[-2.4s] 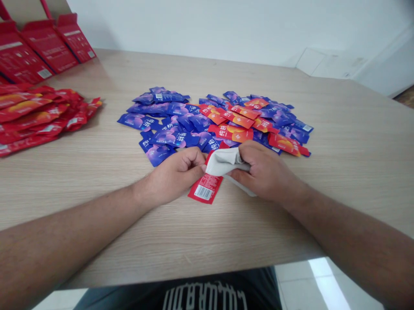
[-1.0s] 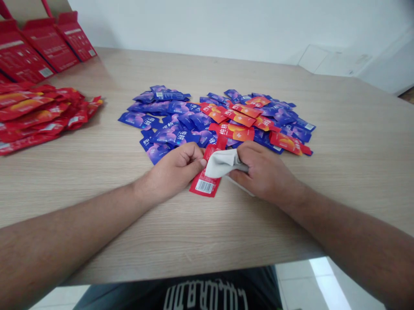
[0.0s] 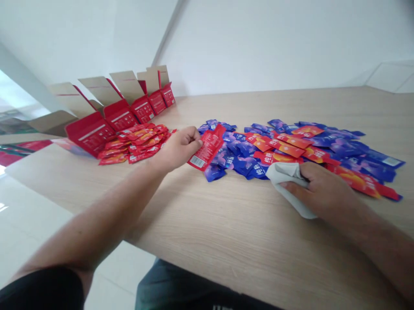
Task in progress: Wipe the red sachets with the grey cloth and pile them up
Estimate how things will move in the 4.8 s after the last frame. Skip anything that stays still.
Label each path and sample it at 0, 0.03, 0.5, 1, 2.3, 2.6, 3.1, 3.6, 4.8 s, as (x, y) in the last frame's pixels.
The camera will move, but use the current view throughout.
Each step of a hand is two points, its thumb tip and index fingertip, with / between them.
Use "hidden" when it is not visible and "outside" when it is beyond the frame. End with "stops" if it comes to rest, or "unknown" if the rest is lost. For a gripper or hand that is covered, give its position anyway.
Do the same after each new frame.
grey cloth: (289, 183) (288, 183) (287, 187) (282, 188) (264, 191) (264, 194) (278, 199) (281, 197) (253, 197)
red sachet: (207, 148) (201, 145) hidden hidden (157, 134) stops
red sachet: (277, 158) (277, 158) (277, 158) (277, 158) (282, 160) (281, 156) (264, 189) (262, 188) (258, 180)
left hand: (203, 144)/(198, 145) (198, 142)/(193, 143) (136, 118)/(127, 125) (155, 128)/(146, 135) (255, 161)/(252, 155) (260, 149)/(255, 146) (276, 166)/(266, 166) (262, 178)/(253, 180) (258, 179)/(251, 179)
right hand: (284, 180)/(296, 182) (283, 180)/(296, 183) (282, 185)/(293, 187) (280, 189)/(289, 189) (274, 197)/(275, 192) (274, 200)/(277, 197) (271, 201)/(269, 192) (271, 191)/(269, 184) (267, 197)/(262, 191)

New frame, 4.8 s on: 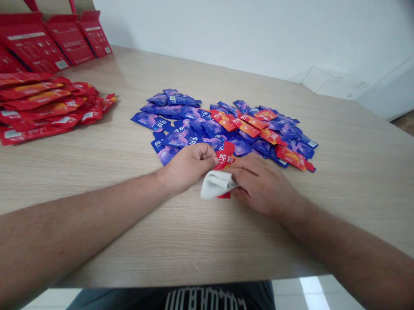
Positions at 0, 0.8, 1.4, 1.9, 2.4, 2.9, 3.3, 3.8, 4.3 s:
grey cloth: (216, 183) (223, 171) (223, 177) (231, 161) (223, 180) (219, 190) (220, 188) (228, 167) (232, 160)
red sachet: (223, 165) (221, 181) (223, 171) (222, 177) (222, 170) (222, 171) (222, 170) (221, 181) (222, 178)
right hand: (230, 182)/(225, 176) (233, 178)/(232, 173) (233, 178)/(234, 174) (234, 173)/(238, 169) (233, 180)/(235, 177) (232, 183)/(232, 179) (232, 182)/(233, 178) (234, 174)/(239, 172) (234, 172)/(241, 170)

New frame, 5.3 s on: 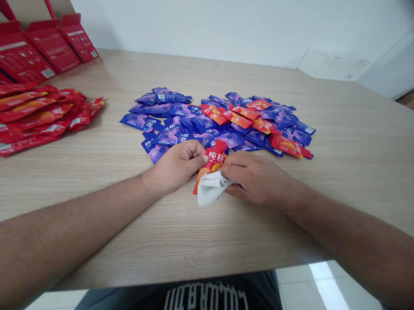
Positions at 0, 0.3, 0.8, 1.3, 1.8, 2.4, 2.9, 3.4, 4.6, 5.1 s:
grey cloth: (212, 187) (219, 164) (209, 186) (209, 197) (213, 179) (209, 189) (222, 155) (220, 159) (226, 150) (212, 182)
red sachet: (211, 166) (210, 174) (211, 166) (211, 167) (211, 163) (211, 166) (212, 175) (211, 179) (212, 177) (211, 169)
right hand: (224, 181)/(226, 177) (225, 173)/(228, 168) (222, 183)/(222, 178) (223, 186)/(221, 183) (223, 180)/(223, 174) (223, 183)/(223, 179) (226, 166)/(234, 163) (225, 166)/(234, 163) (227, 161)/(237, 159) (223, 180)/(224, 175)

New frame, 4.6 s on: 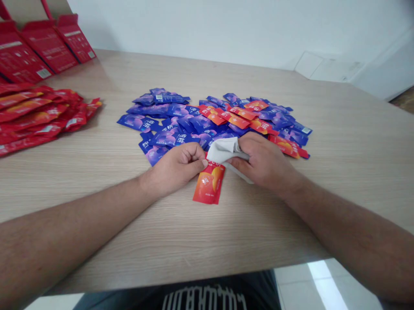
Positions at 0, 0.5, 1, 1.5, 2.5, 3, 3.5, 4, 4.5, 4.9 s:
grey cloth: (224, 151) (210, 182) (244, 147) (237, 170) (238, 145) (223, 157) (227, 150) (220, 160) (215, 173) (219, 162)
red sachet: (210, 177) (209, 169) (201, 161) (204, 175) (217, 173) (215, 174) (214, 171) (212, 174) (212, 162) (211, 172)
left hand: (210, 164)/(203, 166) (210, 163)/(203, 164) (204, 150)/(198, 152) (217, 162)/(218, 171) (213, 166)/(205, 172) (213, 164)/(205, 168) stops
right hand: (225, 161)/(235, 160) (221, 180)/(223, 176) (237, 141)/(234, 135) (231, 174)/(222, 160) (237, 152)/(244, 150) (227, 165)/(235, 163) (228, 162)/(236, 160) (226, 170)/(233, 168) (225, 176)/(231, 174) (225, 171)/(233, 169)

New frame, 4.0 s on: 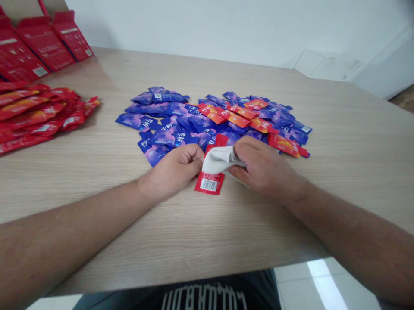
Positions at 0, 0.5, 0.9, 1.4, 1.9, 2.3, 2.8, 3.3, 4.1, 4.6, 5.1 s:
grey cloth: (219, 159) (215, 173) (219, 161) (213, 183) (213, 189) (213, 187) (212, 187) (215, 173) (213, 189) (214, 178) (221, 161)
red sachet: (212, 173) (212, 161) (211, 172) (212, 162) (213, 162) (213, 162) (212, 162) (212, 161) (212, 163) (211, 161) (210, 170)
right hand: (225, 169)/(232, 167) (225, 175)/(230, 173) (225, 170)/(233, 168) (225, 180)/(230, 178) (224, 181)/(229, 179) (225, 181)/(229, 178) (224, 180)/(229, 178) (225, 173)/(231, 172) (224, 183)/(229, 180) (225, 177)/(231, 174) (227, 169)/(235, 167)

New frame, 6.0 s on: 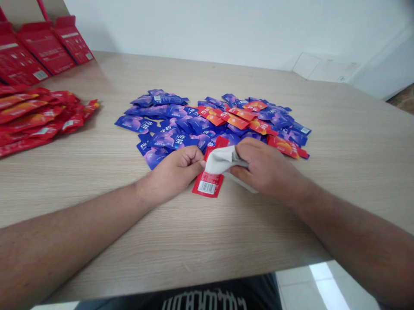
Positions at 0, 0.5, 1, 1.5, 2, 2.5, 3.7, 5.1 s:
grey cloth: (222, 159) (225, 154) (221, 162) (215, 175) (214, 188) (213, 187) (227, 183) (217, 183)
red sachet: (210, 174) (212, 173) (209, 174) (211, 164) (212, 165) (211, 164) (57, 96) hidden
left hand: (209, 164)/(202, 170) (209, 164)/(202, 170) (208, 164)/(202, 169) (207, 164)/(202, 170) (208, 164)/(203, 169) (208, 164)/(203, 169) (37, 90)/(40, 97) (191, 112)/(194, 110)
right hand: (227, 169)/(235, 166) (227, 166)/(237, 164) (227, 172)/(235, 169) (226, 178)/(232, 175) (225, 183)/(230, 180) (225, 183)/(229, 179) (231, 184)/(235, 182) (225, 188)/(226, 183)

